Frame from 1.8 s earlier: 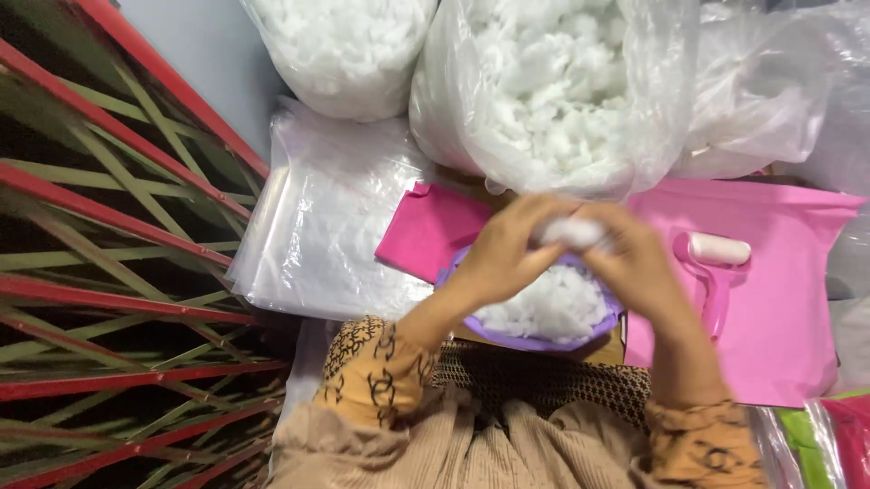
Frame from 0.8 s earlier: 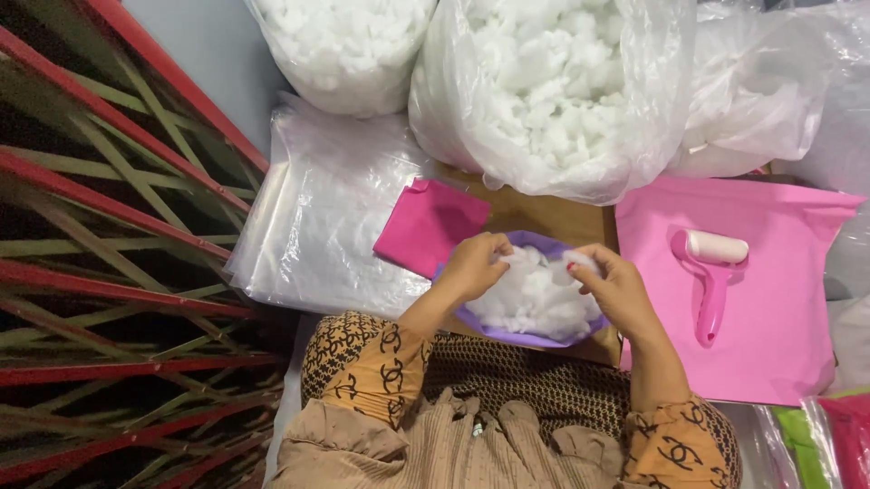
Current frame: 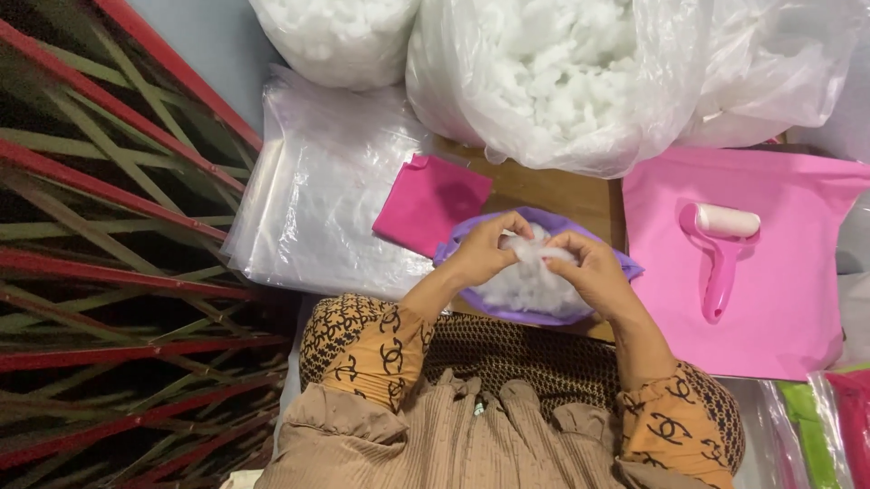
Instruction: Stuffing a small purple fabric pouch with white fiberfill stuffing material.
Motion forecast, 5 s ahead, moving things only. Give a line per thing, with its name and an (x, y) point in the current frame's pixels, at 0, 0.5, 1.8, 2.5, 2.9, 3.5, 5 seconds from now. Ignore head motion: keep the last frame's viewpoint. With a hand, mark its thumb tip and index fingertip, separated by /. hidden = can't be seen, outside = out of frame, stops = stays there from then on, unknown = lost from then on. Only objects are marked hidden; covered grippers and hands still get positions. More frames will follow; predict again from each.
clump of white fiberfill: (531, 253) (551, 248) hidden hidden hidden hidden hidden
small tuft of white fiberfill: hidden hidden (556, 350) (548, 366) (531, 347) (542, 363) hidden
left hand: (521, 257)/(531, 237) (506, 254)/(507, 242) (535, 284)/(550, 252) (541, 364)/(537, 359) (533, 361)/(519, 345) (537, 375)/(536, 355) (500, 264)/(529, 231)
right hand: (544, 263)/(545, 251) (574, 249)/(576, 230) (584, 283)/(575, 258) (563, 385)/(557, 373) (552, 370)/(541, 345) (559, 377)/(552, 363) (562, 258)/(555, 242)

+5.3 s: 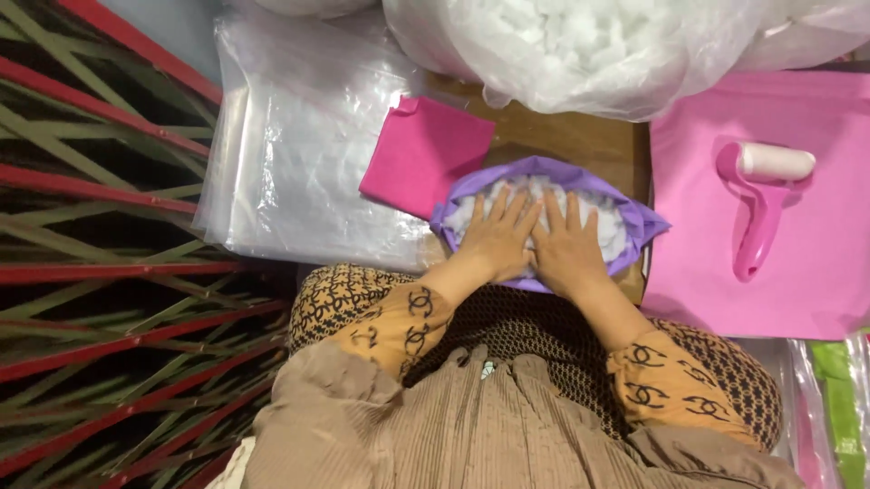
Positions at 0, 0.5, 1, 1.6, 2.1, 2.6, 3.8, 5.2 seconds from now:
left hand: (532, 251)/(543, 201) (498, 207)/(515, 159) (486, 222)/(486, 207) (537, 238)/(538, 191) (549, 223)/(536, 195) (554, 249)/(546, 190) (555, 246)/(549, 178) (460, 213)/(448, 211)
right hand: (530, 250)/(535, 208) (565, 245)/(569, 189) (516, 253)/(511, 207) (559, 269)/(538, 215) (560, 257)/(553, 194) (559, 265)/(555, 202) (562, 256)/(557, 192) (634, 239)/(641, 233)

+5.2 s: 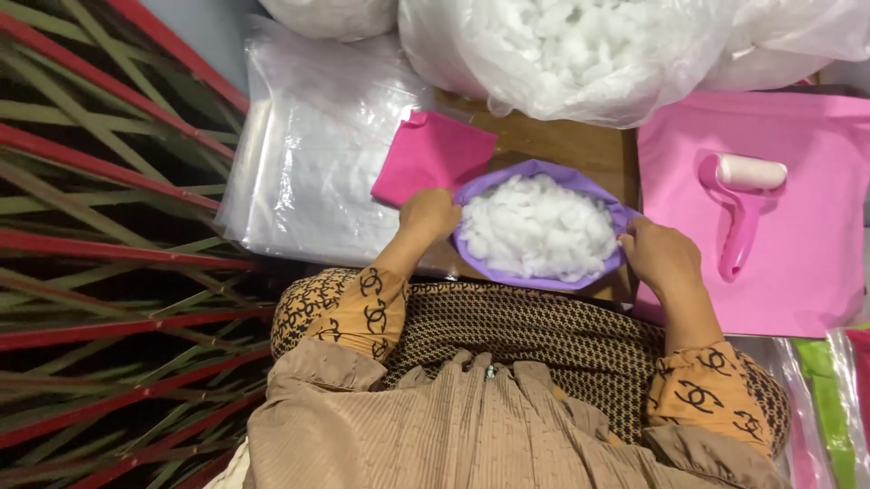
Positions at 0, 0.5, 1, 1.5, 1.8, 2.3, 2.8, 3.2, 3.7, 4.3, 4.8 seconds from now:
handful of white fiberfill: hidden hidden hidden hidden hidden hidden (567, 36) outside outside outside outside
left hand: (463, 215)/(451, 215) (463, 191)/(455, 200) (436, 197)/(433, 194) (517, 242)/(522, 201) (550, 188)/(553, 147) (540, 64)/outside (526, 41)/(540, 36) outside (570, 21)/outside (554, 16)/outside outside
right hand: (623, 239)/(629, 235) (649, 207)/(647, 216) (658, 206)/(655, 217) (530, 237)/(531, 198) (568, 188)/(562, 152) (557, 57)/outside (579, 47)/(577, 29) outside (578, 22)/outside outside outside

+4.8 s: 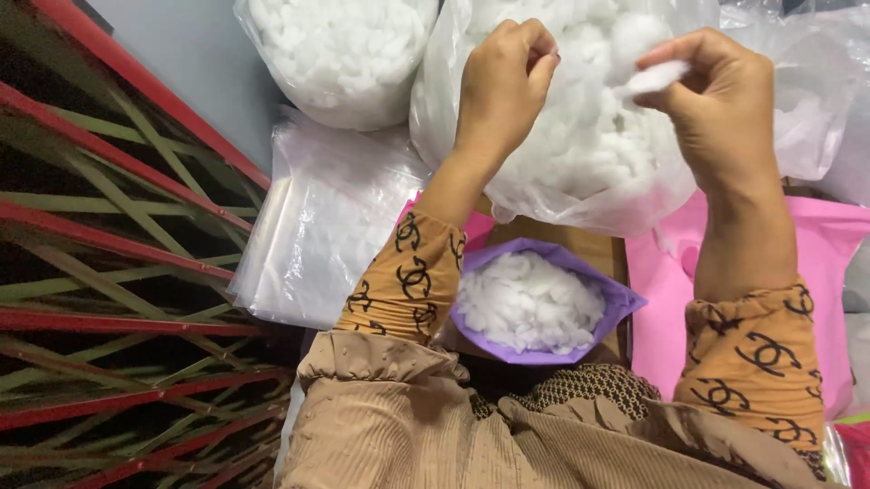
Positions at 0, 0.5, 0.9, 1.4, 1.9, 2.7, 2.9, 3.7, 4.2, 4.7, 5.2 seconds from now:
handful of white fiberfill: (614, 71) (569, 137) (612, 76) (627, 67) (615, 222) (550, 289) hidden hidden hidden hidden hidden
left hand: (544, 60)/(548, 66) (525, 157)/(543, 145) (575, 69)/(581, 57) (581, 48)/(582, 39) (570, 208)/(573, 191) (537, 300)/(536, 270) (517, 299)/(521, 272) (539, 306)/(538, 265) (497, 302)/(508, 277) (508, 300)/(513, 270) (534, 300)/(537, 265)
right hand: (638, 90)/(640, 65) (572, 162)/(584, 116) (646, 103)/(648, 83) (675, 91)/(685, 72) (661, 226)/(683, 216) (559, 305)/(550, 277) (553, 313)/(541, 293) (559, 318)/(555, 271) (545, 320)/(548, 278) (531, 308)/(527, 275) (542, 300)/(541, 265)

